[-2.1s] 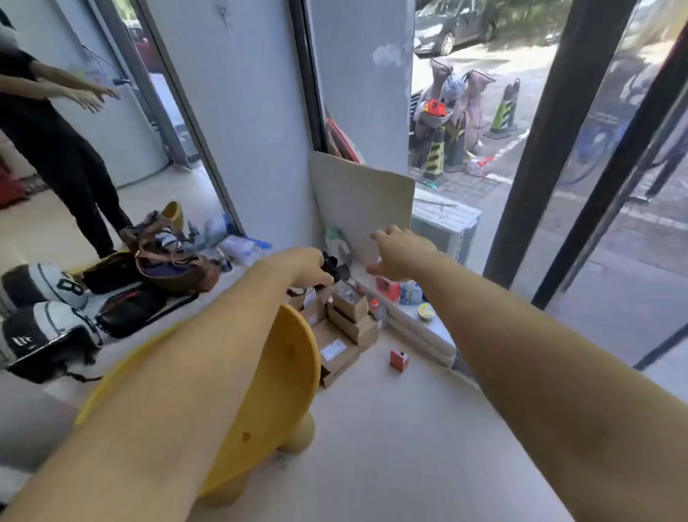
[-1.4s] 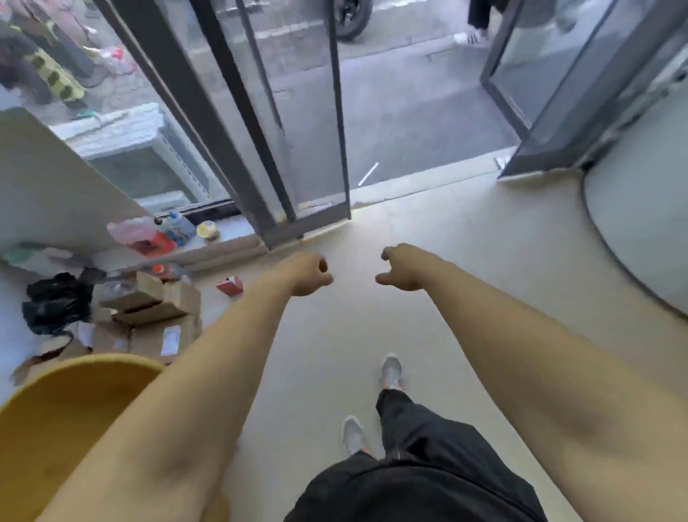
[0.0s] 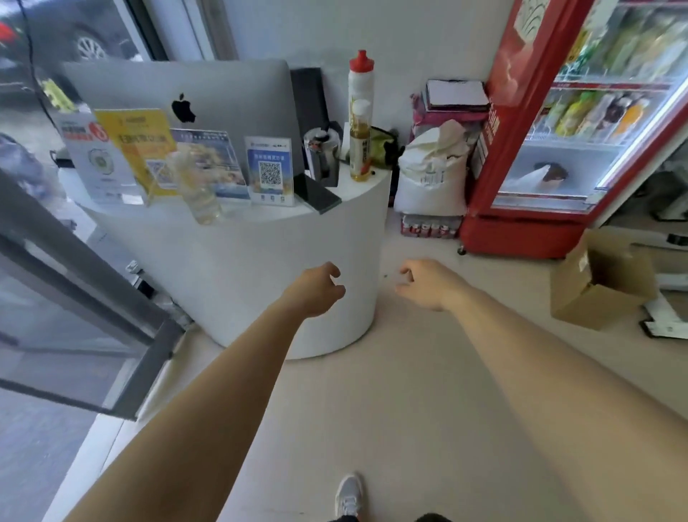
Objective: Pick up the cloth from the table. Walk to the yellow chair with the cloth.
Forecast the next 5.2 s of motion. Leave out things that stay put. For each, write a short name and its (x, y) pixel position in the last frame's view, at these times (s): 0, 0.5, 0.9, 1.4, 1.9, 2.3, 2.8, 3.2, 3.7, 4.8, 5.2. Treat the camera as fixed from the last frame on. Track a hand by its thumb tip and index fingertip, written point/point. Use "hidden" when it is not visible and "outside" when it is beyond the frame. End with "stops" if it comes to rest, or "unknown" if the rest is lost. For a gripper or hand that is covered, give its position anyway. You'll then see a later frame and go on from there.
green cloth with black trim: (382, 146) (382, 146) (382, 146) (373, 135) (435, 117) (461, 200) (508, 479) outside hidden hidden hidden
left hand: (342, 287)/(336, 275) (414, 168)/(399, 151) (408, 163)/(379, 141) (391, 146)/(384, 140) (438, 93)/(428, 89) (457, 181)/(442, 204) (501, 485)/(492, 516) outside unknown
right hand: (395, 288)/(402, 273) (423, 167)/(421, 151) (418, 148)/(410, 137) (402, 156)/(384, 138) (436, 113)/(428, 112) (460, 181)/(444, 191) (504, 474)/(468, 499) outside unknown

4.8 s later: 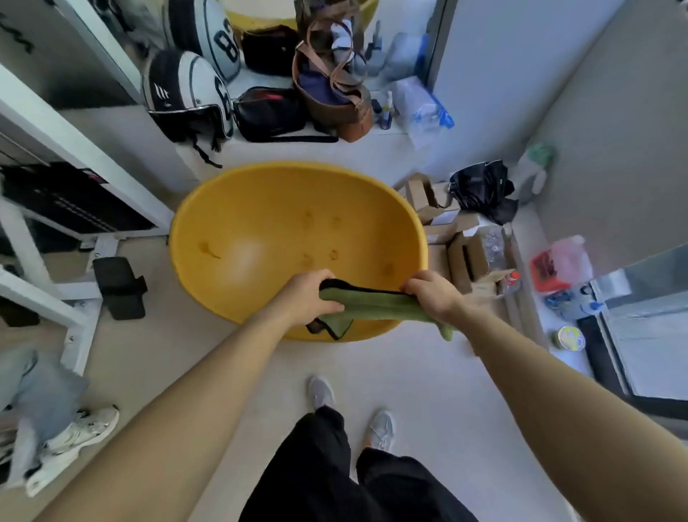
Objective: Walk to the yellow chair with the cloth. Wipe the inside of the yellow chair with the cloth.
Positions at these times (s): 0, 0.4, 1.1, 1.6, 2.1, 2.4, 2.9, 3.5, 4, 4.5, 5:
green cloth with black trim: (376, 306) (359, 214) (376, 271) (377, 240) (375, 260) (375, 281) (319, 261) (303, 281) (316, 284) (329, 208) (319, 210)
left hand: (345, 306)/(340, 289) (334, 204)/(333, 202) (379, 292)/(371, 310) (377, 260)/(365, 252) (373, 277)/(361, 267) (374, 305)/(361, 294) (314, 273)/(298, 266) (300, 289)/(284, 279) (312, 302)/(298, 289) (328, 235)/(318, 222) (316, 229)/(300, 218)
right hand: (405, 283)/(400, 291) (387, 206)/(379, 202) (379, 290)/(392, 288) (377, 256)/(372, 238) (377, 271)/(370, 255) (373, 298)/(373, 287) (324, 273)/(318, 258) (309, 295)/(302, 279) (322, 301)/(316, 286) (332, 231)/(328, 216) (326, 228)/(319, 214)

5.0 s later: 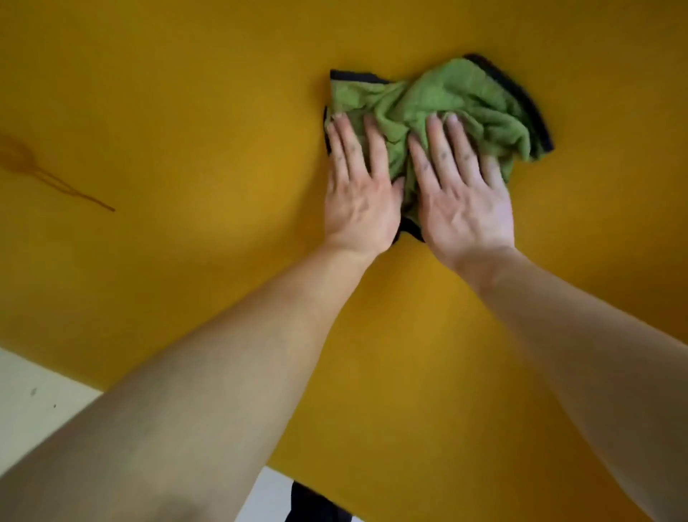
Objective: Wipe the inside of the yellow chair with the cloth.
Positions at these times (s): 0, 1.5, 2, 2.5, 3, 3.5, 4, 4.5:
green cloth with black trim: (430, 129) (296, 315) (309, 323) (364, 65) (365, 234) outside outside (492, 212)
left hand: (393, 183)/(358, 132) (248, 329)/(232, 277) (254, 354)/(263, 305) (306, 144)/(288, 65) (310, 258)/(334, 222) (323, 89)/outside (576, 229)/(633, 152) (454, 249)/(454, 202)
right hand: (426, 192)/(422, 140) (267, 368)/(288, 316) (285, 388)/(296, 339) (340, 130)/(331, 72) (359, 277)/(349, 231) (399, 44)/outside outside (471, 259)/(484, 215)

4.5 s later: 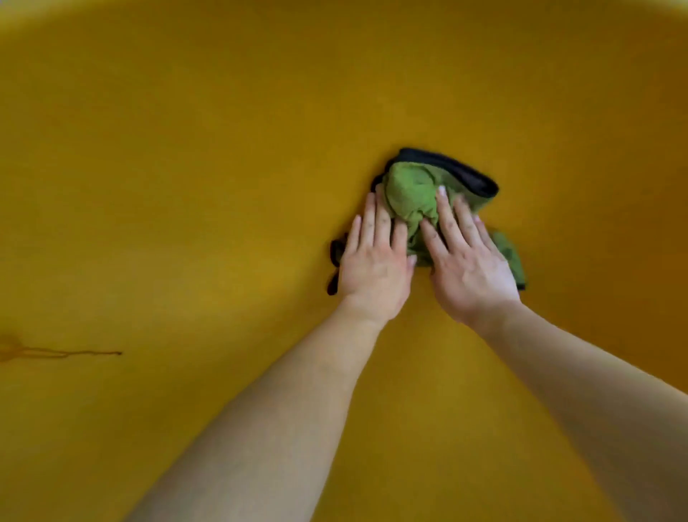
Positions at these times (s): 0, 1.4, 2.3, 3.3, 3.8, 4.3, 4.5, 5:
green cloth with black trim: (432, 210) (1, 305) (58, 436) (211, 241) (293, 379) (267, 351) (213, 379) (34, 400)
left hand: (416, 254)/(399, 215) outside outside (191, 322)/(195, 278) (249, 427)/(253, 410) (197, 390)/(202, 381) (18, 402)/(46, 376) outside
right hand: (434, 255)/(428, 216) outside/(27, 279) outside/(67, 430) (213, 271)/(232, 231) (299, 436)/(290, 397) (255, 398)/(252, 359) (186, 393)/(209, 361) outside/(23, 393)

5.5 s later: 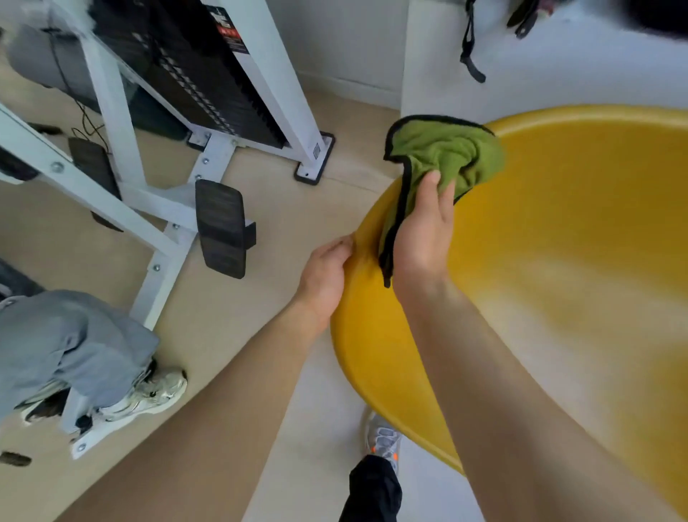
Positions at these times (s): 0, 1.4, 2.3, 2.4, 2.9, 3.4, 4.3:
green cloth with black trim: (432, 172) (533, 125) (558, 229) (542, 283) outside (579, 388) (669, 109)
left hand: (347, 241)/(370, 238) (471, 160)/(453, 114) (492, 241)/(522, 204) (482, 278)/(508, 254) (594, 250)/(645, 192) (571, 370)/(580, 367) (616, 122)/(621, 85)
right hand: (432, 173)/(448, 169) (498, 152)/(519, 113) (514, 245)/(535, 217) (510, 300)/(524, 272) outside (561, 382)/(571, 362) (648, 141)/(667, 104)

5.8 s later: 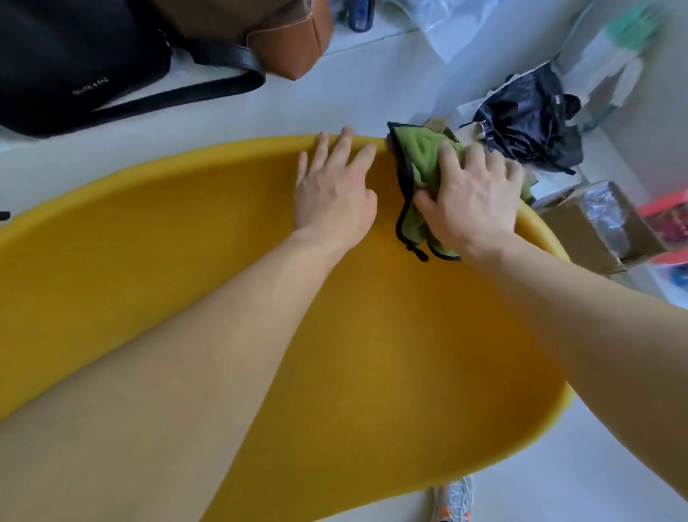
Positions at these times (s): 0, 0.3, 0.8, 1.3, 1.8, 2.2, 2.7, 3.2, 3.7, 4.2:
green cloth with black trim: (435, 181) (420, 180) (516, 230) (539, 257) (537, 285) (510, 435) (552, 373) (389, 473) (441, 455) (315, 513)
left hand: (359, 188)/(370, 137) (385, 205)/(380, 152) (511, 227)/(500, 185) (547, 213)/(530, 204) (548, 231)/(556, 215) (507, 455)/(539, 447) (522, 361)/(515, 354) (354, 462)/(358, 452) (409, 457)/(411, 438) (289, 506)/(290, 492)
right hand: (423, 187)/(450, 149) (433, 196)/(451, 147) (513, 255)/(540, 211) (542, 283)/(566, 247) (534, 264)/(569, 244) (467, 434)/(505, 428) (547, 375)/(585, 353) (380, 474)/(408, 474) (444, 460)/(465, 465) (321, 507)/(328, 499)

